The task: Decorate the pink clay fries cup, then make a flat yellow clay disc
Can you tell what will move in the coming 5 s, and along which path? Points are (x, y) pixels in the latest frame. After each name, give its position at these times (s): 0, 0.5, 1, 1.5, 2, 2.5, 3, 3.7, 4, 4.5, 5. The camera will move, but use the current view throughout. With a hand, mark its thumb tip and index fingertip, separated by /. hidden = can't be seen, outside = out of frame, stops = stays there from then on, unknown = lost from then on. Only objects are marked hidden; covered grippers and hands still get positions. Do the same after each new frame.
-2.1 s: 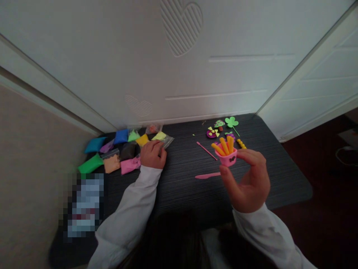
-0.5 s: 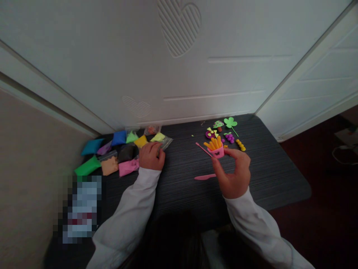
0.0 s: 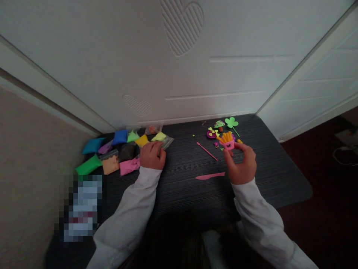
pink clay fries cup: (228, 142) (247, 133) (248, 134) (247, 135) (247, 135) (249, 134) (251, 134) (249, 134) stops
right hand: (226, 152)/(235, 144) (249, 137)/(253, 132) (248, 138)/(252, 134) (247, 139)/(251, 136) (245, 136)/(251, 135) (246, 137)/(252, 135) stops

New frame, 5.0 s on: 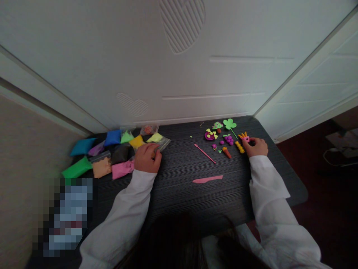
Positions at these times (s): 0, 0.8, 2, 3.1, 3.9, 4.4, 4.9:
bag of orange-yellow clay: hidden hidden hidden (144, 164) (149, 156) (167, 169) (169, 173)
pink plastic clay knife: (208, 179) (208, 179) (221, 178) hidden (216, 176) stops
left hand: (159, 151)/(160, 146) (159, 151)/(159, 146) (159, 153)/(157, 144) (150, 187)/(142, 172) (150, 161)/(146, 152) (166, 172)/(166, 164) (174, 180)/(172, 165)
right hand: (244, 140)/(249, 140) (244, 141)/(249, 140) (193, 181)/(192, 178) (204, 182)/(204, 175) (177, 175)/(175, 172) (179, 169)/(179, 168) (183, 169)/(180, 167)

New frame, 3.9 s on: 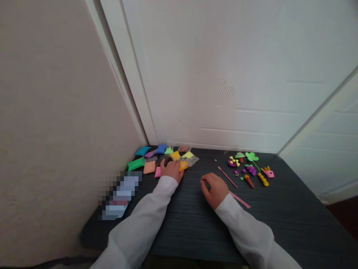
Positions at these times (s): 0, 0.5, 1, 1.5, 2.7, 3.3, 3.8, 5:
bag of orange-yellow clay: (183, 165) (198, 175) (199, 178) (197, 180) stops
left hand: (183, 170)/(181, 163) (195, 181)/(196, 173) (200, 187)/(200, 176) (200, 186)/(198, 189) (198, 185)/(199, 179) (198, 184)/(200, 180) (199, 186)/(200, 181) (199, 178)/(199, 175)

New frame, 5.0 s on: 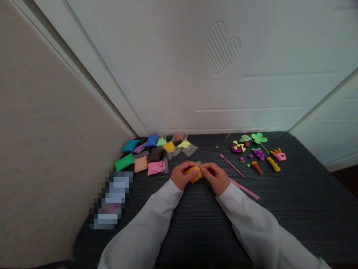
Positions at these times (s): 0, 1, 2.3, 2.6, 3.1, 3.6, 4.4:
bag of orange-yellow clay: (195, 173) (195, 171) (198, 166) (195, 168) (195, 167) (195, 166) (181, 159)
left hand: (199, 172)/(199, 167) (199, 172)/(198, 162) (195, 176)/(193, 159) (195, 177)/(194, 162) (192, 175)/(193, 161) (192, 174)/(191, 162) (173, 167)/(168, 150)
right hand: (202, 170)/(201, 169) (205, 169)/(204, 168) (206, 165)/(207, 162) (204, 169)/(205, 164) (202, 170)/(203, 167) (204, 168)/(204, 167) (204, 168)/(205, 164)

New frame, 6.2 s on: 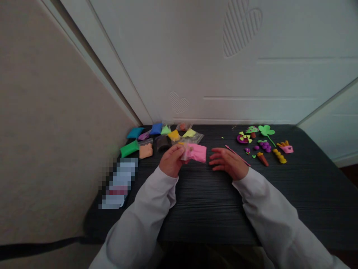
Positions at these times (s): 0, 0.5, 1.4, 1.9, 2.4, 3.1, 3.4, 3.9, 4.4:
bag of pink clay: (195, 153) (208, 152) (212, 150) (211, 152) (206, 149) (205, 150) (204, 150) (207, 152) (177, 157)
left hand: (186, 149)/(184, 153) (200, 155)/(201, 153) (204, 154)/(204, 156) (207, 157)/(205, 158) (207, 160)/(206, 160) (209, 159)/(211, 160) (209, 161)/(210, 162) (212, 168)/(208, 148) (188, 163)/(176, 153)
right hand: (221, 152)/(214, 151) (213, 156)/(213, 150) (218, 152)/(216, 147) (216, 153)/(214, 149) (207, 164)/(209, 156) (210, 163)/(211, 153) (211, 164)/(210, 154) (216, 156)/(217, 154) (212, 159)/(209, 156)

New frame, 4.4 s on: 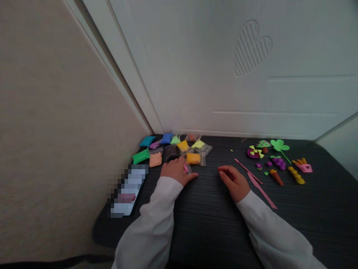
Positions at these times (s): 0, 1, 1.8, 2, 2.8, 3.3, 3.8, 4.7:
small bag of yellow clay: (183, 146) (183, 146) (186, 139) (200, 141) (182, 146) stops
bag of peach clay: (156, 159) (156, 159) (156, 159) (156, 159) hidden hidden (216, 170) (211, 170)
left hand: (196, 174)/(184, 163) (188, 155)/(188, 152) (181, 145)/(181, 145) (191, 146)/(190, 148) (170, 151)/(169, 150) (164, 155)/(161, 150) (219, 168)/(220, 164) (217, 173)/(218, 169)
right hand: (221, 172)/(218, 169) (220, 173)/(216, 171) (220, 173)/(216, 171) (221, 172)/(217, 169) (226, 166)/(225, 158) (226, 166)/(224, 158) (223, 171)/(220, 165) (224, 170)/(220, 169)

